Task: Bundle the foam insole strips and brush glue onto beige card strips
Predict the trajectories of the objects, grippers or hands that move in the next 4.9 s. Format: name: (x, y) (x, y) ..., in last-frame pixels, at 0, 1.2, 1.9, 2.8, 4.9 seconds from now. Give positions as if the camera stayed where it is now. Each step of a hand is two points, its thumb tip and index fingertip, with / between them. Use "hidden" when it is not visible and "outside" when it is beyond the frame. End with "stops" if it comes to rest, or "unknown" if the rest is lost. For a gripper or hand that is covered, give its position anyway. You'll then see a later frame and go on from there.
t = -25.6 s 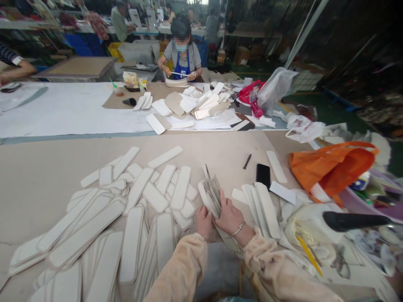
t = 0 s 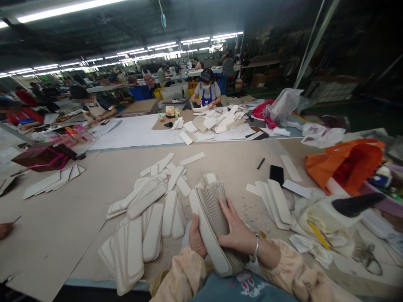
thick stack of white foam insole strips: (215, 226) (221, 224) (204, 218) (205, 218) (201, 246)
single beige-backed insole strip: hidden (206, 220) (162, 211) stops
left hand: (196, 212)/(213, 208) (202, 209)/(217, 208) (189, 213)/(200, 210) (198, 196)/(203, 195) (199, 237)/(196, 227)
right hand: (221, 242)/(221, 200) (214, 220)/(219, 197) (208, 235)/(201, 203) (214, 240)/(210, 209) (197, 249)/(199, 234)

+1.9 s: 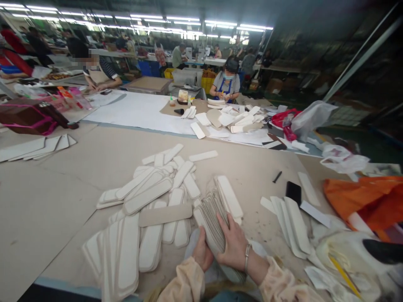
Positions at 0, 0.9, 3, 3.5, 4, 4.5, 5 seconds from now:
thick stack of white foam insole strips: (217, 231) (214, 228) (209, 262) stops
left hand: (204, 225)/(215, 222) (213, 203)/(215, 201) (211, 254)/(205, 238) (155, 246)/(140, 240) (133, 254)/(95, 264) (127, 255)/(103, 261) unknown
right hand: (224, 255)/(218, 214) (225, 258)/(223, 220) (211, 273)/(210, 249) (226, 263)/(229, 238) (227, 263)/(230, 236) (229, 266)/(232, 241) (232, 270)/(233, 245)

